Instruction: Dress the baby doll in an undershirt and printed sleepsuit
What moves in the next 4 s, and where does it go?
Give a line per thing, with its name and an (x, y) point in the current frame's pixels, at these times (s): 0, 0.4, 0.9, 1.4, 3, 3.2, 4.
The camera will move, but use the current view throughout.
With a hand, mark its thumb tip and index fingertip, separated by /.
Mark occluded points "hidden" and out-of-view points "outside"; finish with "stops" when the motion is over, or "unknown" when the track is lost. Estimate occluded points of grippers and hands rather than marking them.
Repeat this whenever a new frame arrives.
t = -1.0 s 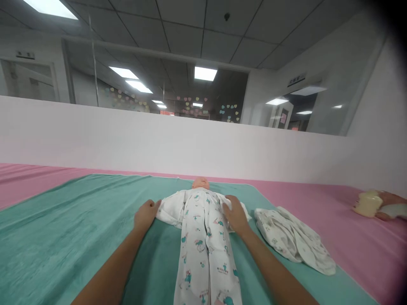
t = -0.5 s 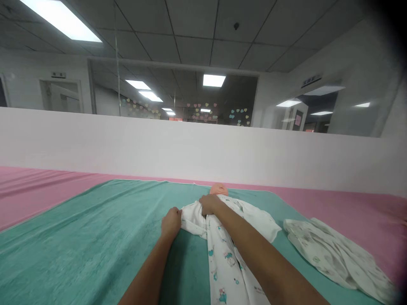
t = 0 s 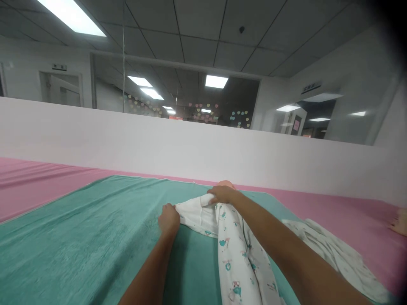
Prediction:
baby doll with white cloth body: (228, 205) (236, 204) (226, 204) (228, 204) (219, 198) (211, 198) (225, 213)
baby pants with teal print: (240, 258) (240, 258) (240, 258) (240, 258) (240, 258) (240, 258) (230, 252)
plain white baby undershirt: (198, 217) (204, 220) (198, 228) (256, 227) hidden hidden (256, 231)
left hand: (173, 207)/(172, 211) (170, 211)/(170, 214) (174, 209)/(174, 213) (187, 207)/(186, 207) (239, 204)/(239, 200) (231, 199)/(230, 195) (215, 210)/(208, 203)
right hand: (211, 202)/(211, 195) (219, 197)/(218, 190) (194, 209)/(199, 205) (270, 220)/(270, 218) unknown

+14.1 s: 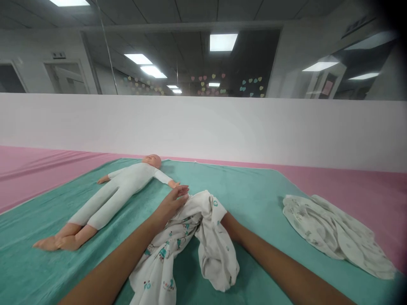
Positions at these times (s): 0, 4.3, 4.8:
white baby top with faint print: (328, 229) (356, 190) (250, 216)
white baby pants with faint print: (359, 246) (332, 225) (367, 237)
right hand: (205, 227)/(202, 201) (380, 170)/(390, 157) (257, 162)/(248, 161)

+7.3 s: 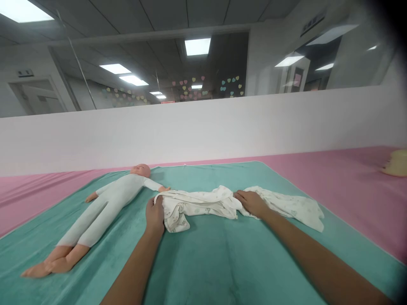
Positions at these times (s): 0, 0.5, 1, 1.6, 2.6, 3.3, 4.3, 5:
white baby top with faint print: (197, 205) (199, 206) (211, 217) (211, 218) (222, 236) (231, 236) (239, 217) (212, 222)
left hand: (163, 197)/(163, 198) (191, 209)/(190, 205) (204, 214)/(197, 227) (182, 210)/(180, 203) (189, 161)/(183, 165) (215, 214)/(213, 215) (219, 207)/(217, 204) unknown
right hand: (236, 195)/(239, 203) (240, 195)/(237, 190) (241, 192)/(236, 190) (239, 198)/(238, 203) (264, 246)/(246, 242) (241, 200)/(237, 203) (270, 179)/(276, 185) (283, 198)/(286, 205)

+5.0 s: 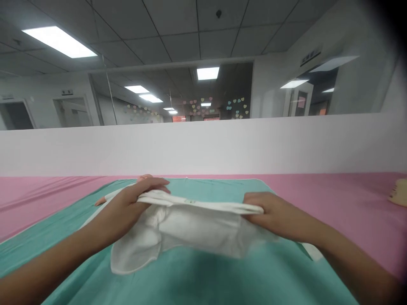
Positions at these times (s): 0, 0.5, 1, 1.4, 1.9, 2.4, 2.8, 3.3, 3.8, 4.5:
white baby top with faint print: (194, 227) (196, 252) (198, 223) (198, 216) (195, 217) (197, 218) (199, 218) (197, 219) (194, 216) (194, 218)
right hand: (250, 212)/(253, 219) (237, 223)/(248, 228) (223, 198)/(228, 202) (221, 201)/(221, 196) (235, 231)/(226, 226) (246, 227)/(243, 230) (245, 214)/(245, 208) (255, 208)/(250, 202) (202, 238)/(208, 238) (209, 231)/(212, 238)

